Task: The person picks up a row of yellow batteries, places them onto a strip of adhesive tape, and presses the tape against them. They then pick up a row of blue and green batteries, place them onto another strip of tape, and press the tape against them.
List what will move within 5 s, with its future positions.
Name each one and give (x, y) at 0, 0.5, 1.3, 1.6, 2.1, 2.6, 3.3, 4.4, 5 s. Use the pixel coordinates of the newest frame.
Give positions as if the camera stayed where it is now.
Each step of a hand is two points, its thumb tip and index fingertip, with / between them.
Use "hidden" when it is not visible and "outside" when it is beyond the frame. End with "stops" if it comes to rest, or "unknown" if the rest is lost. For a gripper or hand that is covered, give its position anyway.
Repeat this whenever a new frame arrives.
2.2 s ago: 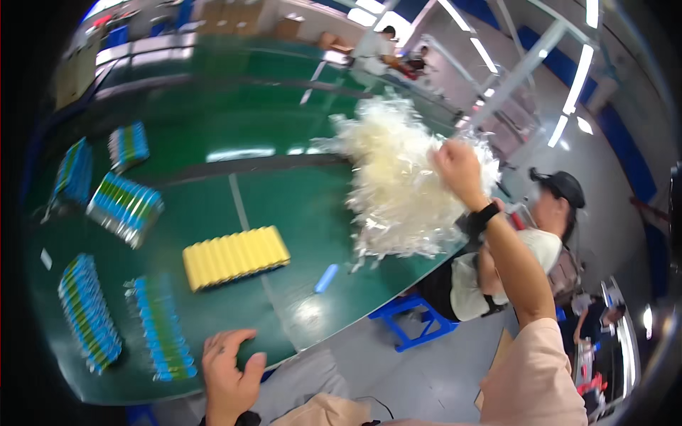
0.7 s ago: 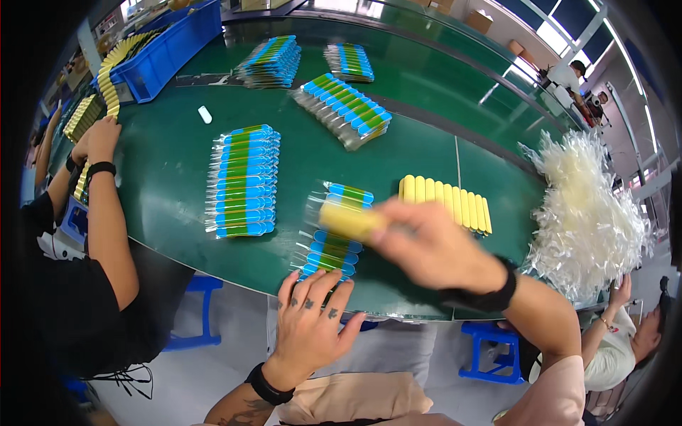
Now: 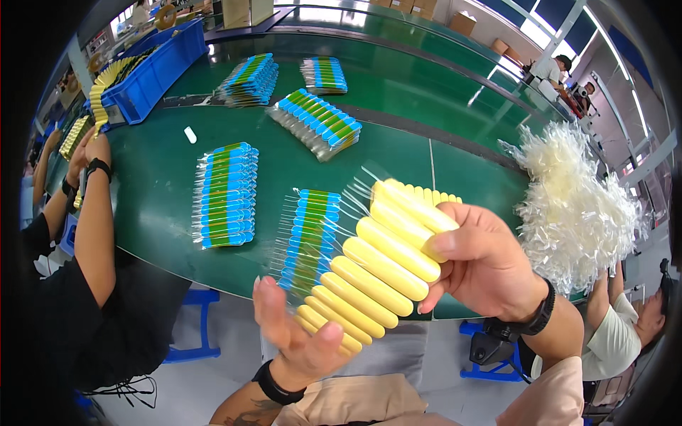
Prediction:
row of yellow-backed blue-green strips: (373, 272) (402, 353) (417, 316) (425, 312) (423, 311) (423, 311) (417, 290) stops
small light-blue scraper: (486, 263) (486, 263) (486, 263) (486, 263) (435, 286) (450, 290) (485, 272) stops
clear plastic film: (343, 218) (375, 255) (410, 293) (415, 289) (410, 293) stops
left hand: (372, 318)/(335, 316) (371, 368)/(384, 349) (368, 324)/(381, 315) (384, 350)/(389, 314) (371, 301)/(352, 242) (379, 306)/(373, 260) (402, 296)/(405, 276) (396, 277)/(392, 281) (397, 280)/(393, 283)
right hand: (437, 234)/(427, 233) (462, 337)/(450, 332) (466, 322)/(462, 319) (481, 286)/(480, 270) (441, 299)/(443, 292) (458, 299)/(460, 296) (417, 316)/(414, 283) (415, 301)/(427, 287) (430, 302)/(449, 284)

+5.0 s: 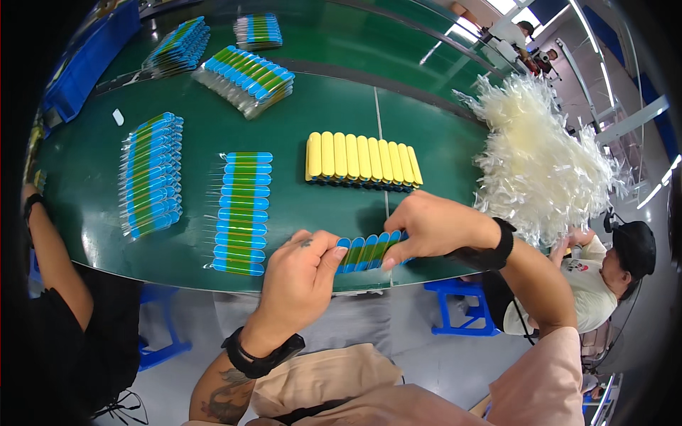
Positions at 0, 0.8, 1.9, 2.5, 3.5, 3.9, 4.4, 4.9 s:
row of yellow-backed blue-green strips: (368, 252) (373, 257) (377, 248) (361, 161) stops
row of yellow-backed blue-green strips: (243, 213) (243, 213) (243, 213) (243, 213) (243, 213) (243, 213) (243, 213) (291, 271)
clear plastic film: (362, 257) (362, 257) (362, 257) (362, 257) (641, 162) (561, 156) hidden hidden
clear plastic film: (212, 212) (212, 212) (212, 212) (212, 212) (212, 212) (212, 212) (212, 212) (250, 272)
left hand: (342, 247)/(338, 250) (332, 249)/(340, 234) (330, 256)/(336, 229) (312, 229)/(325, 205) (349, 265)/(345, 240) (363, 269)/(358, 242) (271, 303)/(268, 283) (323, 337)/(323, 334)
right hand: (385, 268)/(405, 244) (389, 273)/(395, 232) (447, 244)/(441, 227) (394, 253)/(398, 211) (663, 158)/(658, 159) (558, 156)/(564, 155) (407, 333)/(400, 303) (337, 325)/(318, 315)

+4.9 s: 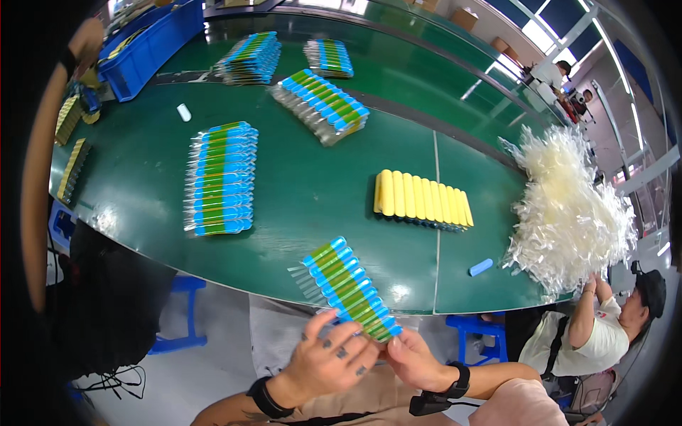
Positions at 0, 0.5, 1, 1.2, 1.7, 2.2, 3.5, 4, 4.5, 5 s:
row of yellow-backed blue-green strips: (350, 290) (434, 376) (446, 328) (430, 310) (419, 311) (419, 311) (410, 269) (410, 275) (408, 274) (407, 280)
small light-blue scraper: (481, 267) (481, 267) (481, 267) (481, 267) (477, 268) (435, 285) hidden hidden (491, 272) hidden
clear plastic film: (309, 285) hidden hidden hidden (397, 291) (397, 291) hidden hidden hidden hidden
left hand: (366, 352)/(368, 349) (404, 390)/(418, 365) (386, 334)/(404, 329) (386, 323)/(400, 312) (368, 329)/(374, 309) (361, 268)/(369, 264) (401, 266)/(389, 271) (406, 272)/(394, 277) (403, 274)/(394, 277) (400, 271)/(388, 276)
right hand: (381, 342)/(362, 332) (468, 381)/(458, 376) (484, 328)/(478, 322) (471, 315)/(465, 306) (483, 277)/(483, 257) (446, 293)/(448, 283) (407, 276)/(411, 263) (407, 287)/(410, 278) (406, 287)/(411, 277) (405, 295)/(417, 278)

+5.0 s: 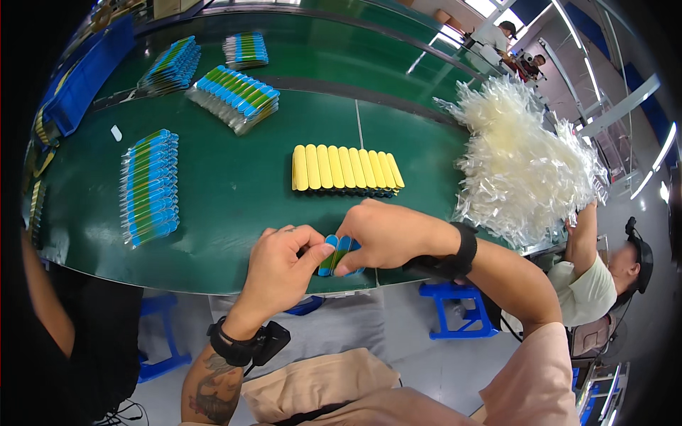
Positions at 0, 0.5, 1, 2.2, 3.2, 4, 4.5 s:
row of yellow-backed blue-green strips: (343, 255) (353, 250) (358, 252) (361, 248) (360, 251) (357, 259) (364, 259)
left hand: (330, 247)/(320, 254) (329, 246)/(320, 254) (329, 248)/(319, 254) (325, 247)/(317, 253) (327, 248)/(318, 254) (329, 250)/(320, 253) (323, 251)/(322, 237)
right hand: (341, 271)/(354, 251) (363, 262)/(373, 246) (374, 261)/(383, 246) (393, 252)/(395, 241) (399, 259)/(397, 245) (353, 251)/(381, 250) (355, 241)/(386, 246)

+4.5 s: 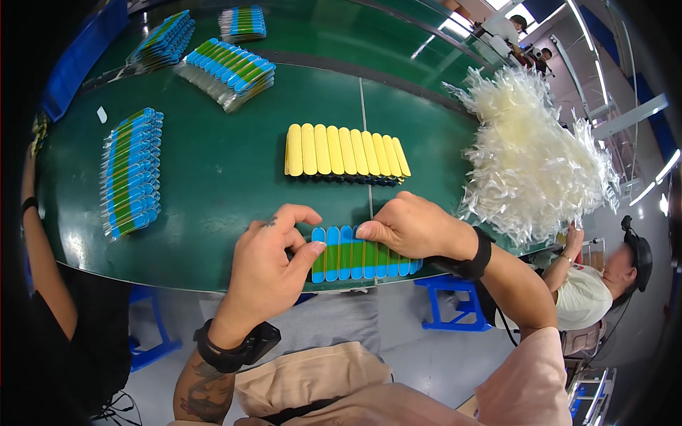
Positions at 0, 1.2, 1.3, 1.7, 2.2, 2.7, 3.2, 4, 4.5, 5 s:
row of yellow-backed blue-green strips: (362, 256) (366, 298) (368, 304) (381, 332) (363, 175) (344, 154) stops
clear plastic film: hidden (364, 260) (364, 260) (364, 260) (364, 260) (364, 260) (322, 270) (610, 179) (534, 156) hidden
left hand: (316, 244)/(315, 228) (325, 325)/(335, 310) (326, 330)/(336, 316) (335, 366)/(354, 356) (312, 174)/(315, 143) (296, 186)/(318, 102) (296, 253)/(310, 187) (289, 238)/(292, 220) (284, 250)/(284, 228) (263, 246)/(258, 229)
right hand: (352, 234)/(386, 238) (419, 304)/(412, 290) (421, 308)/(413, 295) (430, 328)/(424, 320) (415, 170)/(411, 142) (383, 196)/(372, 125) (349, 302)/(330, 254) (631, 158)/(628, 162) (536, 152)/(547, 154) (360, 294)/(346, 255)

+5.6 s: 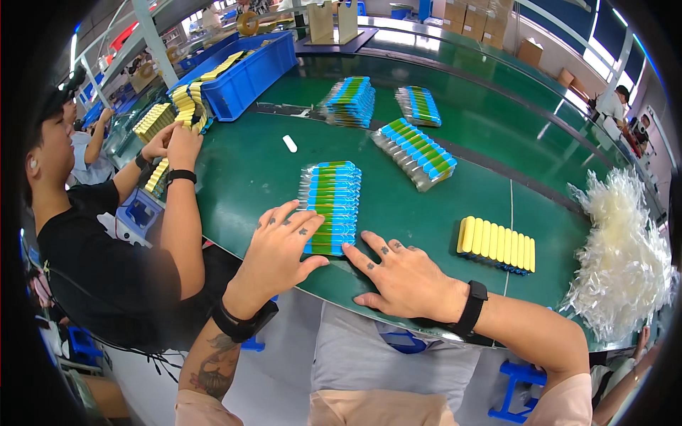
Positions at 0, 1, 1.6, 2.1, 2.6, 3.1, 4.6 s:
row of yellow-backed blue-green strips: (328, 207) (324, 203) (381, 245) (451, 406) (486, 381) (478, 345) (477, 347)
left hand: (321, 261)/(320, 220) (311, 220)/(315, 208) (365, 333)/(345, 292) (422, 402)/(437, 353) (440, 381)/(453, 373) (437, 352)/(453, 341) (449, 297)/(453, 282)
right hand: (361, 298)/(350, 243) (346, 285)/(341, 235) (357, 369)/(373, 308) (495, 397)/(491, 395) (526, 381)/(522, 371) (513, 357)/(509, 350) (495, 331)/(491, 325)

